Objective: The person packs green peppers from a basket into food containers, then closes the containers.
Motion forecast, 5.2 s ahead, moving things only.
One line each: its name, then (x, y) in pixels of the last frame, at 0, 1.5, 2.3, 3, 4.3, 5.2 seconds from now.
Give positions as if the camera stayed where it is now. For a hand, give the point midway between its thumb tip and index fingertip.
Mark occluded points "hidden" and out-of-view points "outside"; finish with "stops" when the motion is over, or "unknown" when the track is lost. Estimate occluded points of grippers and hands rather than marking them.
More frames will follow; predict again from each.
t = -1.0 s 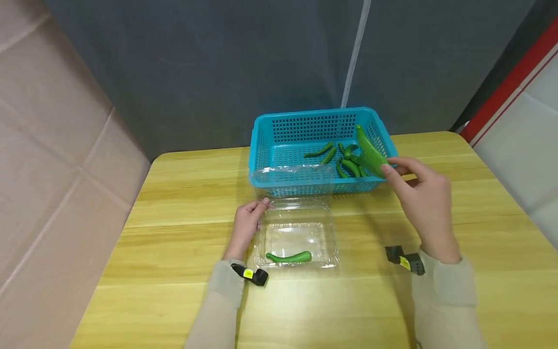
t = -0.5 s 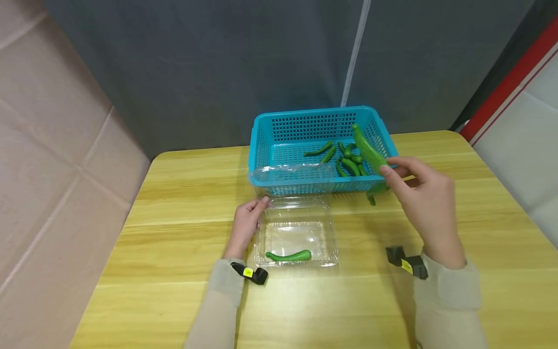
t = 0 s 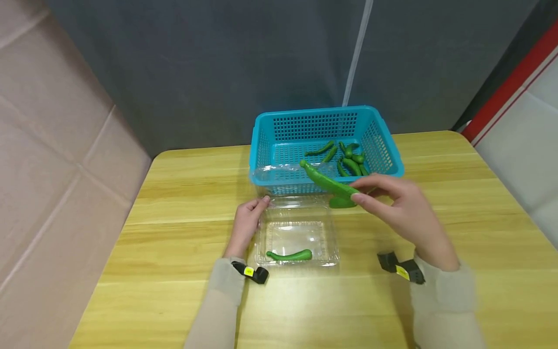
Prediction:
pair of long green peppers: (335, 188) (281, 224) (283, 235) (286, 239) (286, 243) (289, 244)
right hand: (355, 195) (292, 226) (296, 236) (301, 244) (299, 245) (313, 221)

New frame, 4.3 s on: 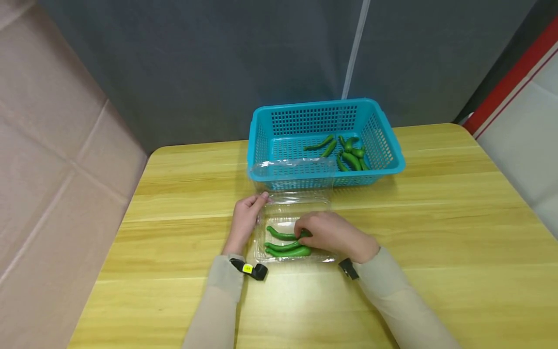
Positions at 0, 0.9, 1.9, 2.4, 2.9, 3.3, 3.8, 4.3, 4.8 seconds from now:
right hand: (298, 243) (312, 218) (342, 182) (345, 169) (342, 167) (342, 163) (346, 155) stops

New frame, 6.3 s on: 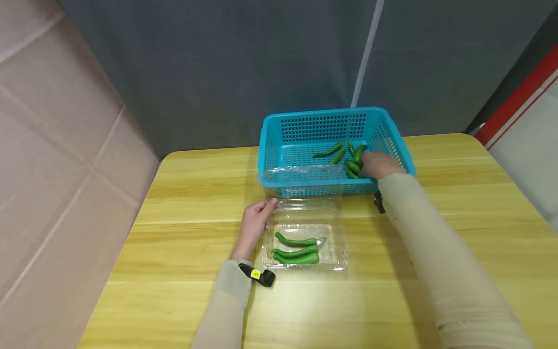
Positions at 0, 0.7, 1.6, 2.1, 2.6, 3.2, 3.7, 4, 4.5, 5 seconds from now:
thick green pepper: (355, 169) (355, 171) (356, 161) (359, 152) (360, 147) (364, 143) (362, 145) (360, 152) (358, 163) (357, 171)
right hand: (367, 174) (362, 171) (367, 169) (368, 160) (367, 152) (370, 148) (367, 151) (366, 158) (364, 170) (362, 178)

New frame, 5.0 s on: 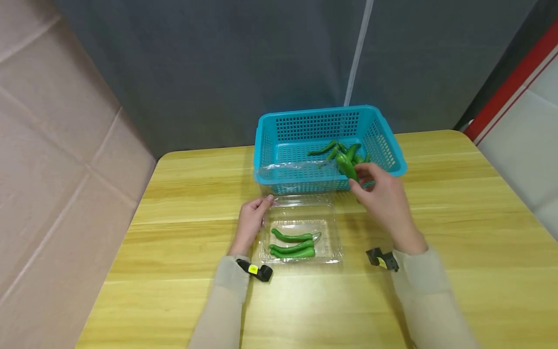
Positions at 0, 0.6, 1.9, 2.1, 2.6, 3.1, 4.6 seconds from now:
thick green pepper: (348, 169) (345, 177) (302, 216) (299, 219) (297, 224) (296, 229) (296, 229)
right hand: (354, 175) (350, 184) (304, 221) (303, 224) (303, 226) (302, 229) (299, 229)

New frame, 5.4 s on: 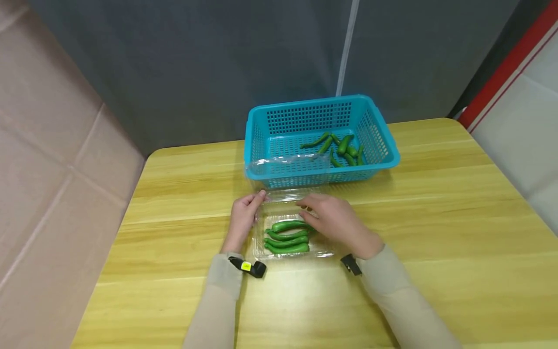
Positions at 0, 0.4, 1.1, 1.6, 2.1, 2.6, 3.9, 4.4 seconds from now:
right hand: (298, 210) (312, 199) (341, 181) (368, 170) (385, 162) (368, 162) (349, 156) (341, 161)

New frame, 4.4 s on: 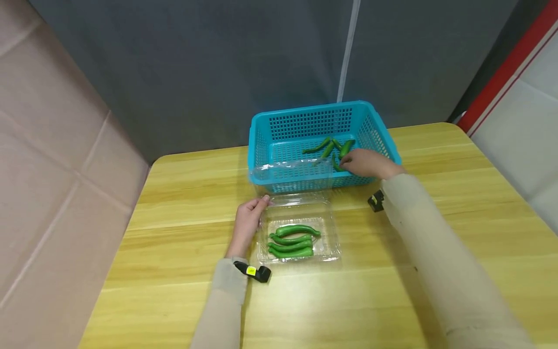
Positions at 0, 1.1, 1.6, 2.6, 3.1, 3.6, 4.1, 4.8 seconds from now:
pair of green peppers: hidden (342, 165) (341, 165) (351, 151) (355, 148) (359, 148) (359, 146) (353, 153)
right hand: (342, 165) (342, 170) (346, 170) (348, 146) (353, 139) (357, 135) (357, 133) (357, 140)

